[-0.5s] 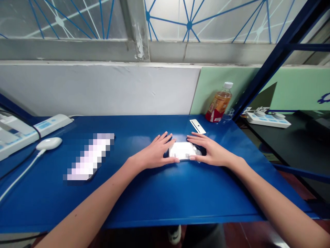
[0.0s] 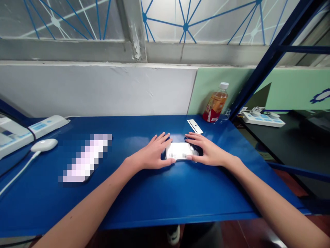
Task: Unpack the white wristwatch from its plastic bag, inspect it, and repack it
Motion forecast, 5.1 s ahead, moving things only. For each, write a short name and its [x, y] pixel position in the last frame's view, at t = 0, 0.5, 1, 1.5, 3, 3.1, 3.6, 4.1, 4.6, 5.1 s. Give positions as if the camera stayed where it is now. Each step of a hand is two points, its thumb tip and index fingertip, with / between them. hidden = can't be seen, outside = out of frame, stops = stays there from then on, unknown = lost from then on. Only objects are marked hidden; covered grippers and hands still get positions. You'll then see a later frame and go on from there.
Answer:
white wristwatch: hidden hidden hidden hidden [208, 134] [212, 133] [195, 131] [181, 124] [181, 125] [195, 117]
small plastic bag with white label: [180, 151] [180, 152] [178, 151] [180, 150] [176, 147] [176, 147] [167, 145] stops
left hand: [175, 162]/[173, 140] [177, 161]/[176, 142] [174, 160]/[174, 142] [179, 159]/[177, 142] [177, 157]/[174, 143] [177, 158]/[173, 141] [188, 149]/[191, 145] [184, 143]/[196, 152] [184, 143]/[198, 153] [182, 140]/[194, 149]
right hand: [187, 159]/[184, 141] [190, 149]/[180, 145] [196, 148]/[187, 145] [192, 154]/[186, 147] [205, 130]/[207, 134] [211, 125]/[212, 133] [195, 112]/[190, 124] [185, 119]/[172, 119] [184, 121]/[169, 124] [198, 113]/[189, 109]

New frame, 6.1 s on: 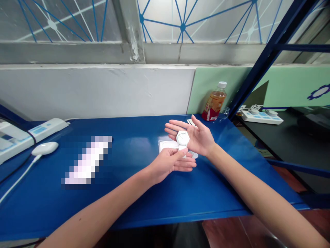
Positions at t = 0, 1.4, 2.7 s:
small plastic bag with white label: [168, 145] [178, 149] [175, 146]
left hand: [189, 148]/[192, 157] [181, 152]/[178, 133] [176, 152]/[176, 140]
right hand: [190, 116]/[171, 123] [186, 136]/[183, 136] [191, 139]/[189, 144]

